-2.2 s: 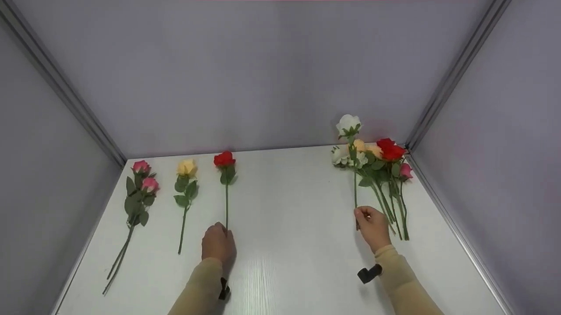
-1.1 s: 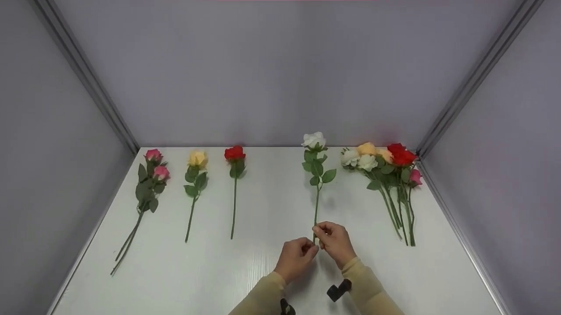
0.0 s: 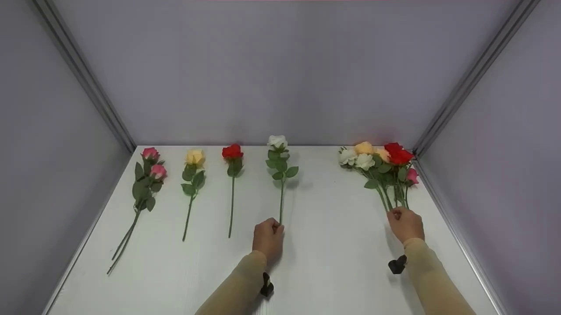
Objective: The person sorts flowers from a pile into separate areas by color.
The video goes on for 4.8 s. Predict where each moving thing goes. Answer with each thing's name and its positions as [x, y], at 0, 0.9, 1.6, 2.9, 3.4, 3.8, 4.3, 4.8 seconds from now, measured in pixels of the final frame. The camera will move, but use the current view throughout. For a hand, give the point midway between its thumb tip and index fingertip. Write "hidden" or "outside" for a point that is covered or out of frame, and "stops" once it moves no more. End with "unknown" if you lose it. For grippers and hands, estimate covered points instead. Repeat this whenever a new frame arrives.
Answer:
pink rose with bare stem: [408, 194] [406, 197] [408, 198] [415, 199] [424, 195] [409, 183] [329, 183] [289, 198]
left hand: [281, 228] [276, 228] [277, 228] [277, 229] [275, 228] [284, 232] [313, 236] [310, 239]
right hand: [389, 212] [405, 227] [408, 229] [410, 229] [414, 226] [389, 219] [329, 231] [308, 246]

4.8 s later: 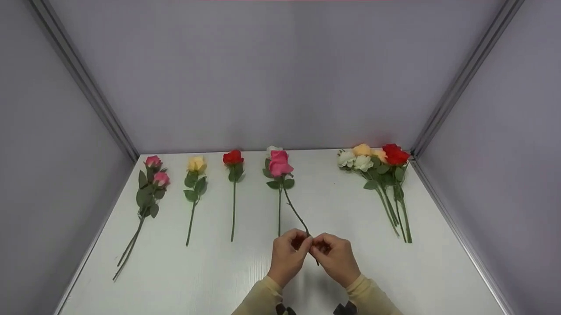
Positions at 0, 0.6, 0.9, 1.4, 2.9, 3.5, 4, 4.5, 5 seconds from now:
pink rose with bare stem: [288, 198] [280, 199] [253, 190] [198, 186] [144, 198] [143, 196] [140, 197] [137, 202] [138, 204]
left hand: [311, 239] [298, 239] [266, 232] [198, 226] [132, 234] stops
right hand: [308, 246] [319, 248] [348, 239] [392, 230] [402, 224] [404, 225] stops

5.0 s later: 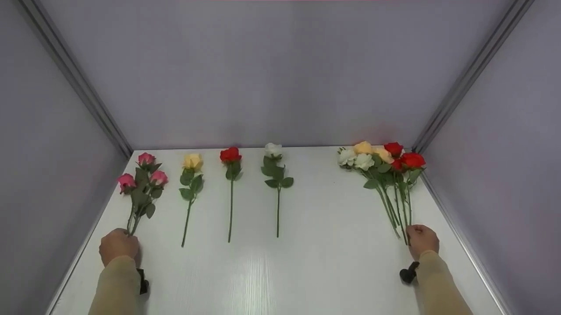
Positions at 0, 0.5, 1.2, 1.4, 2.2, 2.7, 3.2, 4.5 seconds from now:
red rose with broad leaves: [409, 186] [410, 187] [410, 188] [412, 182] [303, 175] [281, 191] [268, 201] [227, 187]
left hand: [126, 237] [130, 230] [132, 225] [151, 210] [281, 224] [290, 234] [282, 246] [222, 228]
right hand: [408, 228] [409, 227] [409, 226] [408, 218] [313, 226] [287, 246] [294, 257] [397, 239]

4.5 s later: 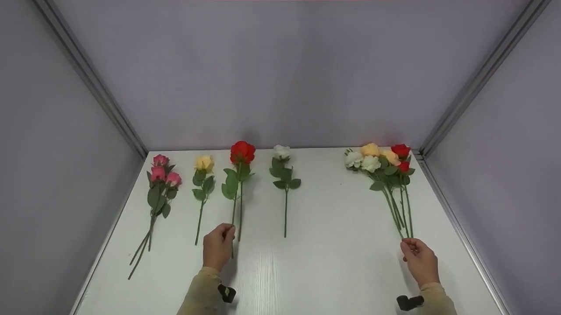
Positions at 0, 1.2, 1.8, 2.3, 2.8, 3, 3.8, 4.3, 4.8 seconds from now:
left hand: [233, 229] [237, 220] [240, 224] [239, 224] [240, 224] [241, 224] stops
right hand: [401, 242] [397, 243] [398, 246] [395, 247] [399, 243] [399, 241] [400, 222] stops

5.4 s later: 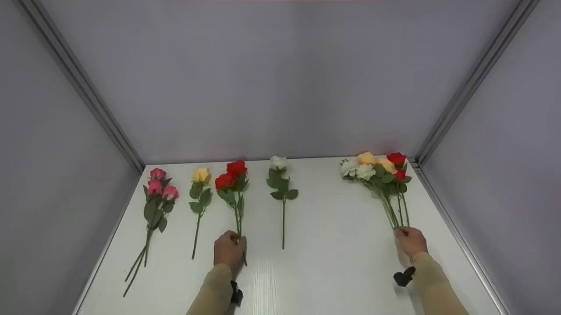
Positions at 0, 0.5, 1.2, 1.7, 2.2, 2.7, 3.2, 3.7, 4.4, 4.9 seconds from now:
white double-bloom flower: [373, 188] [375, 182] [315, 176] [299, 189] [287, 191] [285, 196] stops
left hand: [241, 238] [239, 232] [312, 232] [311, 235] [294, 232] [288, 236] stops
right hand: [396, 229] [393, 226] [328, 236] [307, 249] [350, 247] [357, 248] [365, 244] [393, 223] [413, 237] [416, 235]

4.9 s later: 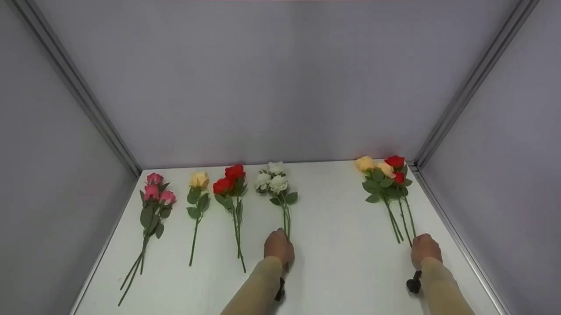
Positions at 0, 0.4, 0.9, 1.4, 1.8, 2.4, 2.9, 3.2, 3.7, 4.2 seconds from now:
red rose with long leafy stem: [400, 197] [412, 194] [431, 195] [437, 194] [439, 190] [448, 194] [399, 170] [357, 169] [302, 185] [302, 186]
left hand: [286, 240] [286, 240] [287, 239] [287, 241] [287, 241] [283, 238] [299, 237] [314, 240] [315, 243] [313, 246]
right hand: [417, 239] [418, 239] [420, 240] [420, 241] [420, 241] [420, 243] [379, 230] [343, 237] [313, 254] [309, 256]

